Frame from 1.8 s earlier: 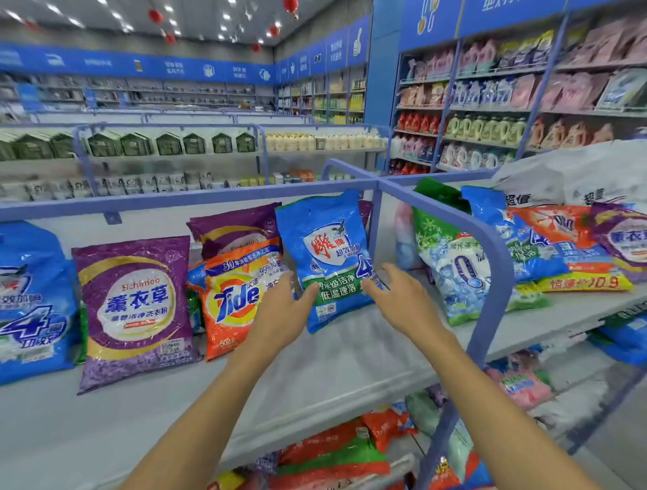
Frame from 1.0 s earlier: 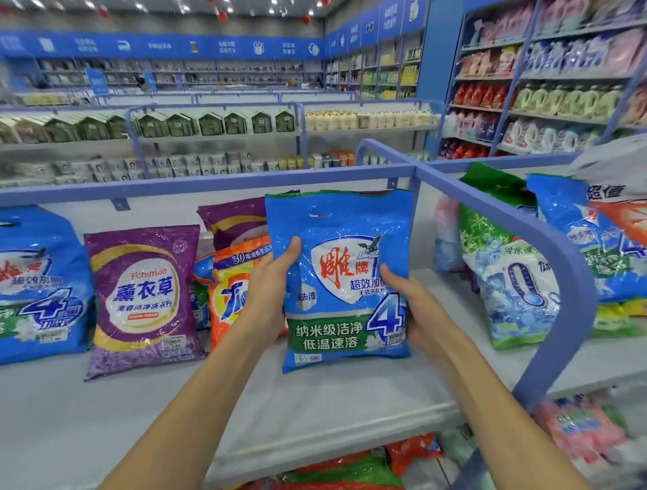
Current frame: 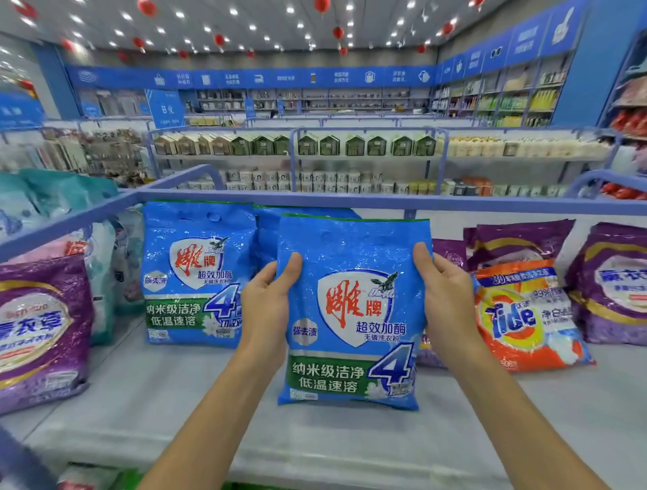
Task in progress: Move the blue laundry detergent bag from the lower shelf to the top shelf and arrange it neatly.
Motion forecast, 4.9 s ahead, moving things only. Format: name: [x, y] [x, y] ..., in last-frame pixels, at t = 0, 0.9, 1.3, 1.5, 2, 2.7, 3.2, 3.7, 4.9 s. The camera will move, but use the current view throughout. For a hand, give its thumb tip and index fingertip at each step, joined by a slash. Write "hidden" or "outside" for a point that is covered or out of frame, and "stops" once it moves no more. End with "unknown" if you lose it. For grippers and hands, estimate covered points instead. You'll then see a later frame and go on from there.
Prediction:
blue Diao detergent bag: [352, 311] [298, 281] [307, 281] [305, 281] [316, 278] stops
left hand: [302, 257]/[307, 264] [271, 357]/[255, 312] [273, 351]/[257, 312] [271, 349]/[263, 324] [357, 392]/[330, 355] outside outside outside unknown
right hand: [415, 245]/[398, 257] [317, 352]/[335, 313] [336, 339]/[351, 307] [334, 339]/[347, 315] [438, 382]/[443, 347] outside outside outside outside

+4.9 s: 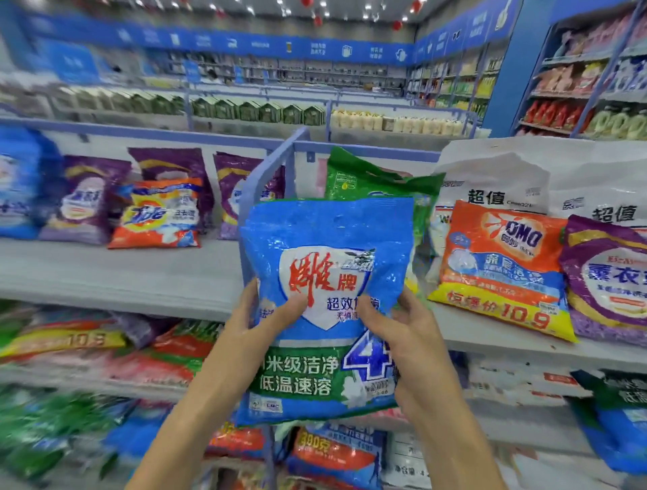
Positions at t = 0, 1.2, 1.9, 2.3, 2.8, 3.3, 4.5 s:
blue Diao detergent bag: [326, 308] outside outside outside outside outside outside
left hand: [309, 296]/[290, 268] outside outside outside outside outside outside
right hand: [355, 304]/[362, 279] outside outside outside outside outside outside

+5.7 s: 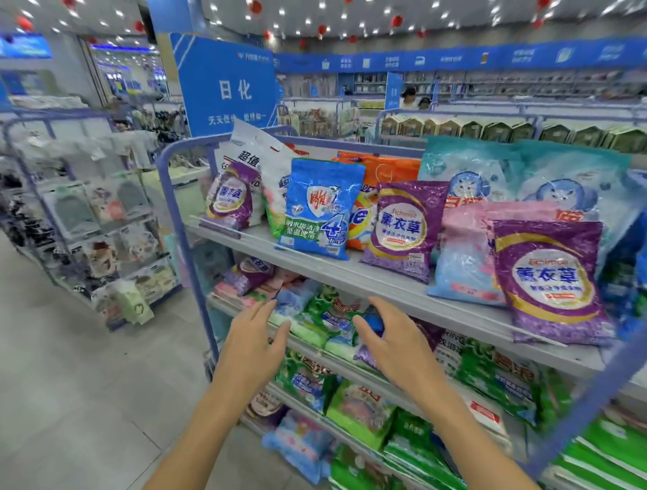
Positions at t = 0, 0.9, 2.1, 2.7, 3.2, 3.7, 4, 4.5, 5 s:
blue Diao detergent bag: [320, 207] [324, 211] [515, 304] outside outside outside outside outside outside
left hand: [289, 320]/[273, 297] [304, 213]/[293, 221] [434, 310]/[446, 309] outside outside outside outside outside outside
right hand: [355, 316]/[368, 292] [314, 229]/[340, 227] [464, 337]/[483, 346] outside outside outside outside outside outside

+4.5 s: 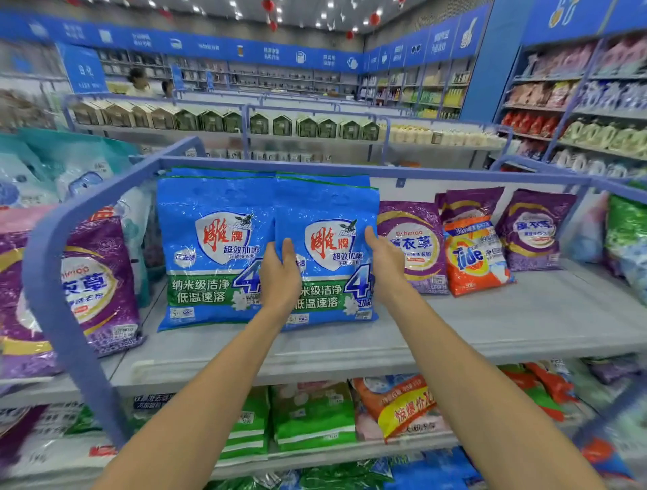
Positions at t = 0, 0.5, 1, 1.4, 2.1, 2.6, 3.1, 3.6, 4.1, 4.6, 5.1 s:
blue Diao detergent bag: [326, 253] [324, 255] [323, 253] [342, 250] stops
left hand: [285, 236]/[292, 247] [309, 266]/[283, 261] [308, 318]/[289, 284] [357, 369]/[344, 331] outside outside outside outside outside outside outside
right hand: [363, 228]/[363, 246] [350, 288]/[360, 277] [351, 310]/[364, 291] [404, 355]/[412, 330] outside outside outside outside outside outside outside

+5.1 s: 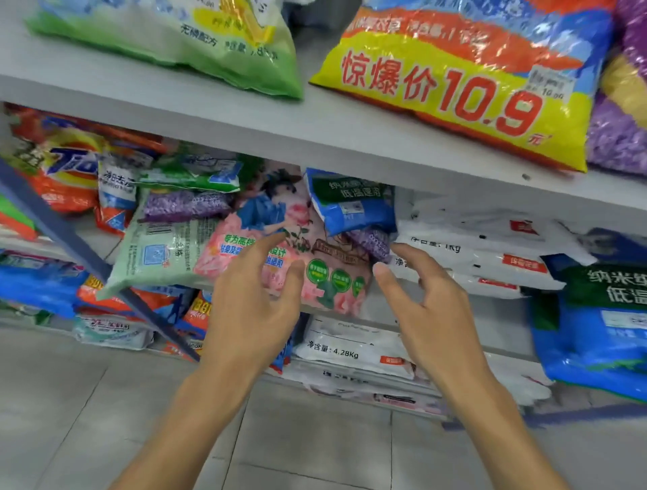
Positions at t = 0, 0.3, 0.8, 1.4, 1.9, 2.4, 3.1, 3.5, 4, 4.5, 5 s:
blue Diao detergent bag with price sticker: [350, 202] [350, 202] [320, 192] [246, 295] outside hidden hidden outside outside outside outside
left hand: [301, 258]/[286, 227] [305, 246]/[285, 215] [307, 190]/[316, 203] [182, 257]/[182, 220] outside unknown
right hand: [380, 264]/[390, 236] [345, 253]/[364, 214] [341, 249]/[324, 210] [346, 272]/[299, 318] [31, 213]/[88, 173] unknown

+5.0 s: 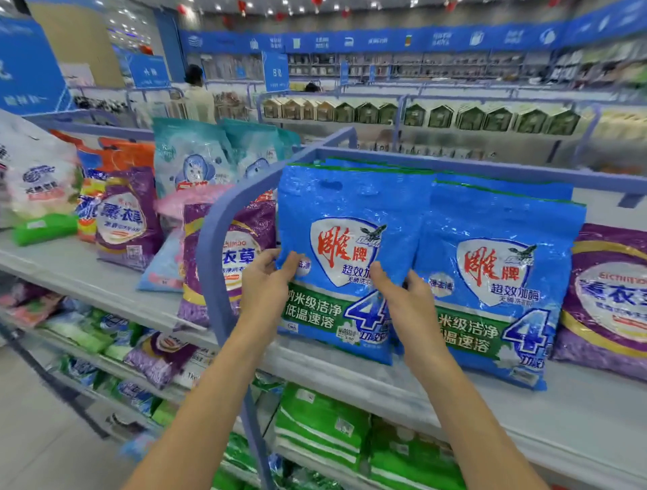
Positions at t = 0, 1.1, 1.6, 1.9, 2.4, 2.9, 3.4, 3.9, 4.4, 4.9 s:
left hand: [299, 252]/[301, 253] [318, 331]/[298, 282] [283, 396]/[272, 343] outside/[264, 479] outside outside outside outside/[7, 372] [87, 353]/[95, 337] [126, 344]/[131, 320]
right hand: [372, 263]/[372, 263] [344, 338]/[371, 314] [346, 407]/[380, 366] outside outside outside outside [60, 380]/[100, 362] [136, 331]/[164, 315] [159, 314]/[162, 317]

